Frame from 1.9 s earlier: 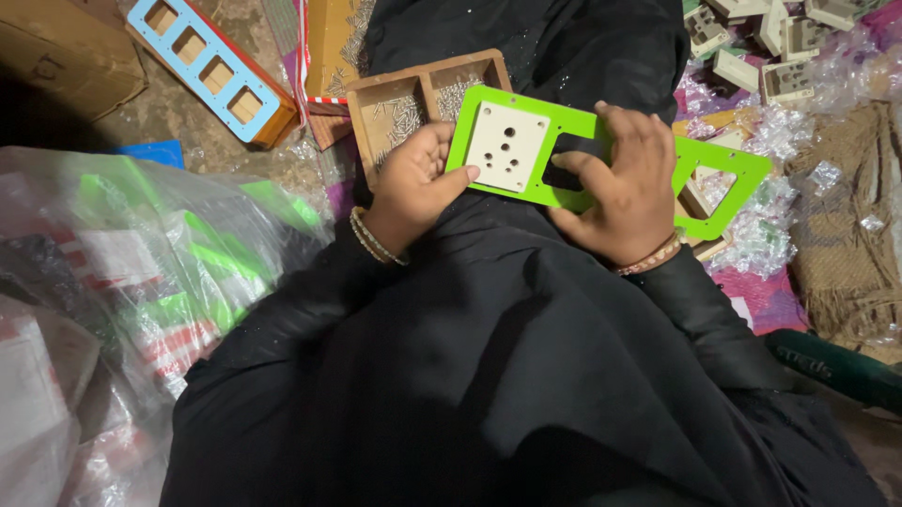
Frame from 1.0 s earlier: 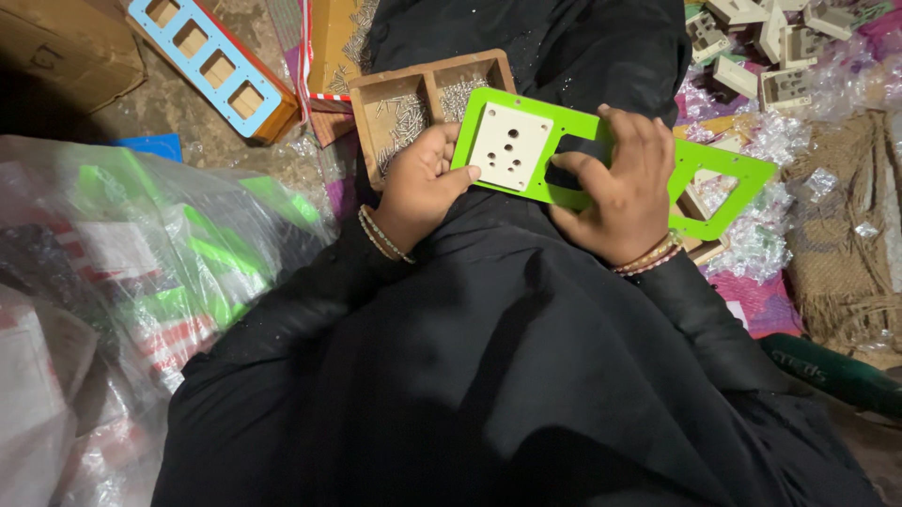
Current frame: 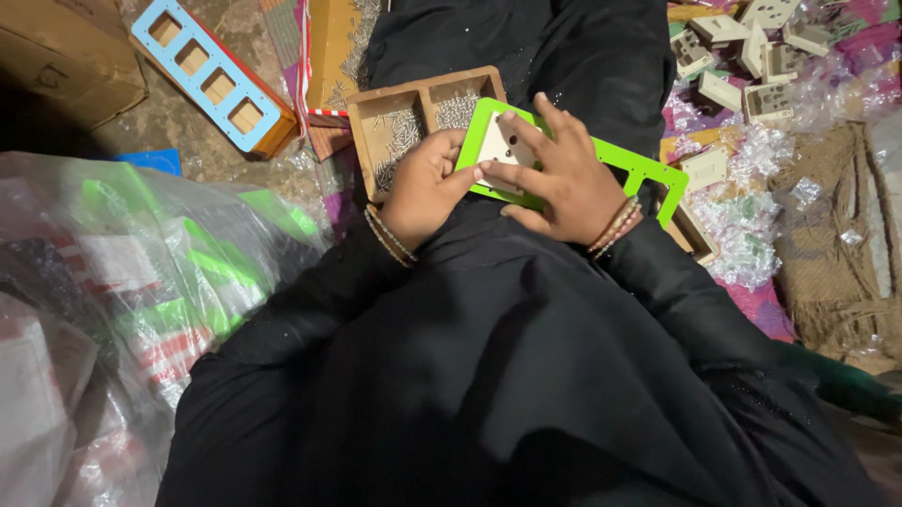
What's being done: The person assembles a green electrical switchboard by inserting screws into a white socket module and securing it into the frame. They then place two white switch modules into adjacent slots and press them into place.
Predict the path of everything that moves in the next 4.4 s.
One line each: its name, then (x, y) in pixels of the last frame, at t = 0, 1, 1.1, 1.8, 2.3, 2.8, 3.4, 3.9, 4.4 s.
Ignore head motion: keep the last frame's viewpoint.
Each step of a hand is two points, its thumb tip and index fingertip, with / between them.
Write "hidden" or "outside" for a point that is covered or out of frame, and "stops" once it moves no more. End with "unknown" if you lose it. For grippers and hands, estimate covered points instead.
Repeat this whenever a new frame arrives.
green switchboard frame: (572, 165) (573, 151) (577, 131) (617, 150) (633, 187) (642, 202) (610, 205) stops
white socket module: (507, 152) (518, 132) (543, 97) (585, 61) (583, 107) (591, 117) (550, 130) (552, 125) (556, 126)
left hand: (478, 168)/(481, 136) (475, 144)/(486, 116) (454, 115)/(461, 89) (462, 148)/(464, 134) (486, 147)/(483, 146) (495, 127)/(490, 122) (499, 148)/(494, 131) (511, 156)/(499, 134) (504, 149)/(506, 133)
right hand: (511, 209)/(490, 166) (519, 187)/(499, 151) (540, 161)/(532, 116) (640, 52)/(604, 33) (636, 94)/(595, 60) (660, 103)/(603, 75) (628, 106)/(547, 106) (631, 103)/(553, 99) (635, 107)/(554, 105)

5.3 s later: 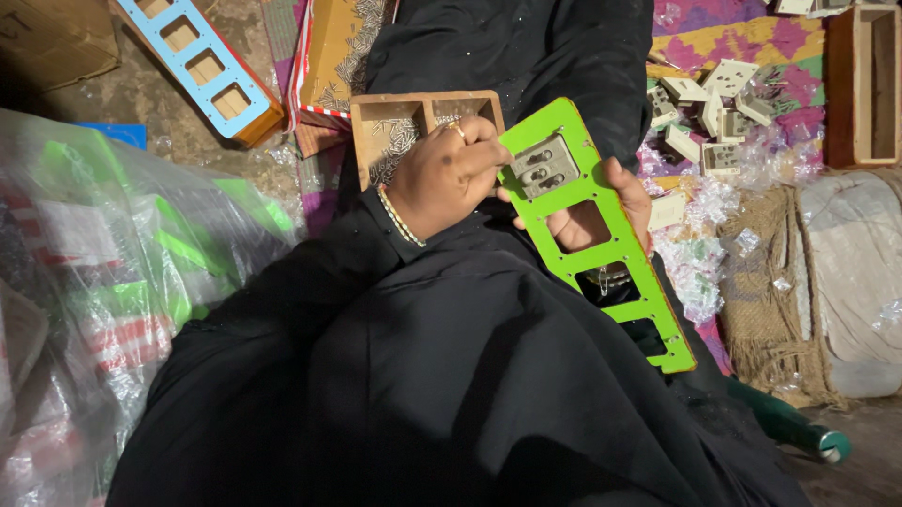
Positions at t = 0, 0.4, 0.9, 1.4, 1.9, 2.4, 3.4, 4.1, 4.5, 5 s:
right hand: (617, 158)/(539, 145) (614, 159)/(536, 147) (609, 159)/(532, 150) (605, 159)/(528, 152) stops

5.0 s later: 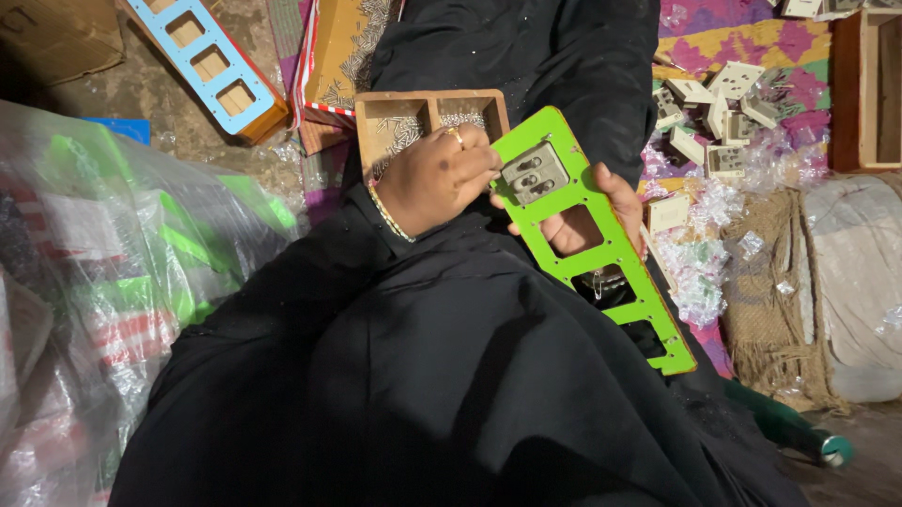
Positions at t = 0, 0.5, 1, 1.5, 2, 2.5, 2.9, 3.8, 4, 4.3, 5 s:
white socket module: (534, 173) (534, 171) (533, 172) (537, 174) (536, 170) (559, 161) (548, 172) (546, 175) (544, 175) (541, 171) (525, 179)
left hand: (492, 175)/(495, 166) (487, 164)/(491, 146) (493, 173)/(489, 151) (487, 166)/(492, 147) (486, 164)/(489, 148) (463, 160)/(465, 158) (463, 165)/(477, 164) (482, 164)/(480, 161) (480, 166)/(482, 161) (491, 143)/(485, 140) (526, 149)/(522, 144)
right hand: (603, 163)/(525, 154) (606, 162)/(527, 152) (605, 161)/(527, 150) (607, 164)/(529, 152) (606, 164)/(529, 149) (609, 165)/(573, 116) (593, 171)/(559, 133) (598, 174)/(554, 132) (597, 176)/(554, 136) (596, 172)/(553, 132) (575, 178)/(534, 142)

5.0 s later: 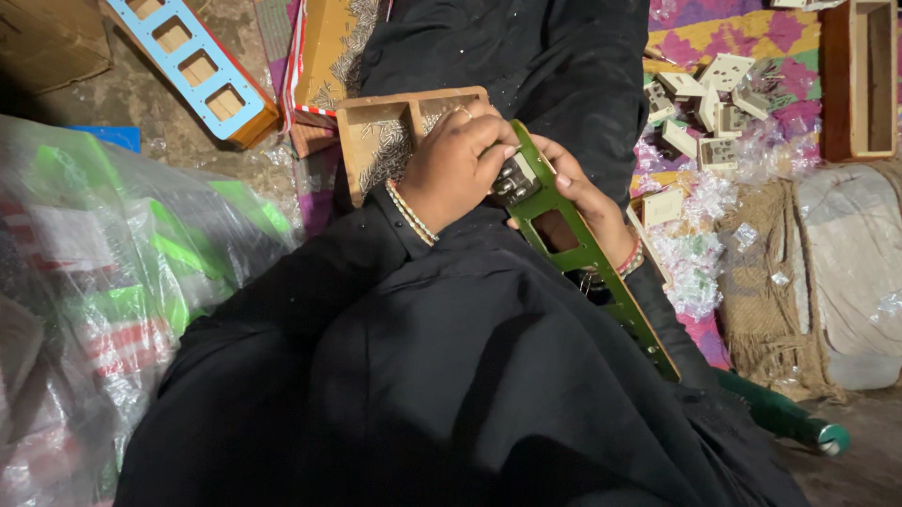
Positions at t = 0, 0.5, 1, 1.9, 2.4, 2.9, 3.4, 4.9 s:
left hand: (512, 149)/(508, 144) (509, 150)/(501, 148) (504, 150)/(499, 147) (488, 160)/(508, 146) (486, 161)/(507, 150) (485, 161)/(504, 150) (493, 170)/(511, 162) (497, 189)/(513, 174)
right hand: (562, 177)/(521, 142) (557, 179)/(518, 147) (557, 178)/(516, 148) (557, 179)/(517, 147) (556, 178)/(517, 146) (554, 179)/(514, 147) (548, 181)/(512, 146) (549, 194)/(510, 157)

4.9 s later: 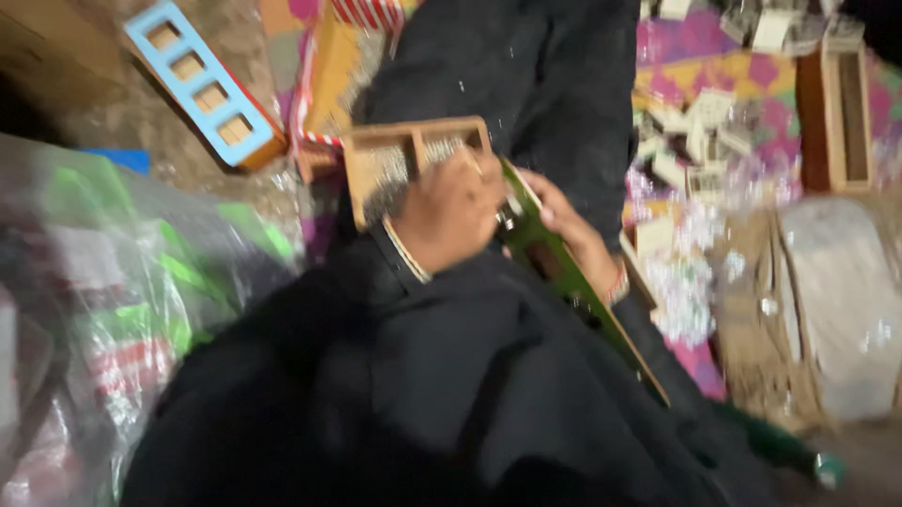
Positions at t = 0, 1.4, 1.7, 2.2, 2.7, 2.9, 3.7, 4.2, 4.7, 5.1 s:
green switchboard frame: (569, 279) (567, 219) (549, 205) (553, 179) (572, 178) (563, 174) (562, 178) (563, 174) (550, 194) (548, 201)
white socket module: (516, 199) (492, 206) (491, 200) (490, 160) (536, 137) (527, 138) (522, 143) (524, 136) (486, 163) (467, 170)
left hand: (494, 199)/(510, 185) (472, 243)/(515, 158) (473, 230)/(512, 154) (459, 206)/(479, 99) unknown
right hand: (544, 206)/(507, 169) (503, 246)/(504, 205) (505, 247)/(518, 165) (525, 217)/(546, 144) (539, 198)/(581, 140) (533, 198)/(570, 139) (531, 198)/(564, 143) (532, 202)/(570, 142) (512, 226)/(534, 163) (506, 230)/(517, 173)

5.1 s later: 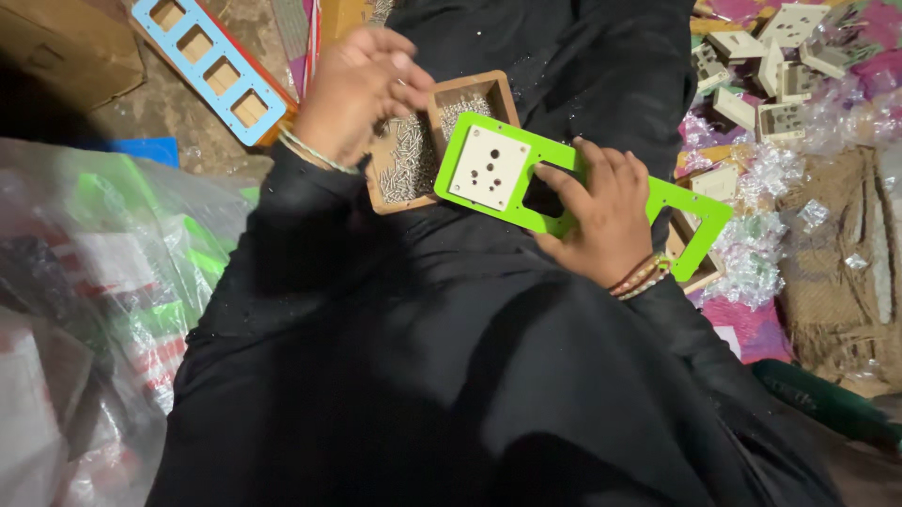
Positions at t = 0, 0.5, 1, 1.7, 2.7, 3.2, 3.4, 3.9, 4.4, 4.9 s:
green switchboard frame: (581, 194) (592, 208) (599, 210) (594, 210) (588, 210) (589, 206) (594, 187) (612, 186) (623, 185) (620, 186)
white socket module: (489, 168) (490, 182) (497, 181) (492, 186) (481, 193) (486, 183) (512, 150) (540, 140) stops
left hand: (401, 58)/(408, 55) (512, 152)/(513, 144) (514, 160)/(516, 153) (511, 160)/(509, 153) (499, 161)/(503, 154) (506, 153)/(495, 139) (473, 119)/(464, 109) (454, 141)/(471, 127) (474, 152)/(498, 141) (496, 171)/(524, 167)
right hand: (536, 227)/(543, 166) (531, 232)/(534, 175) (538, 237)/(537, 181) (536, 238)/(534, 183) (535, 243)/(528, 191) (536, 232)/(541, 188) (543, 219)/(569, 170) (560, 213)/(595, 158) stops

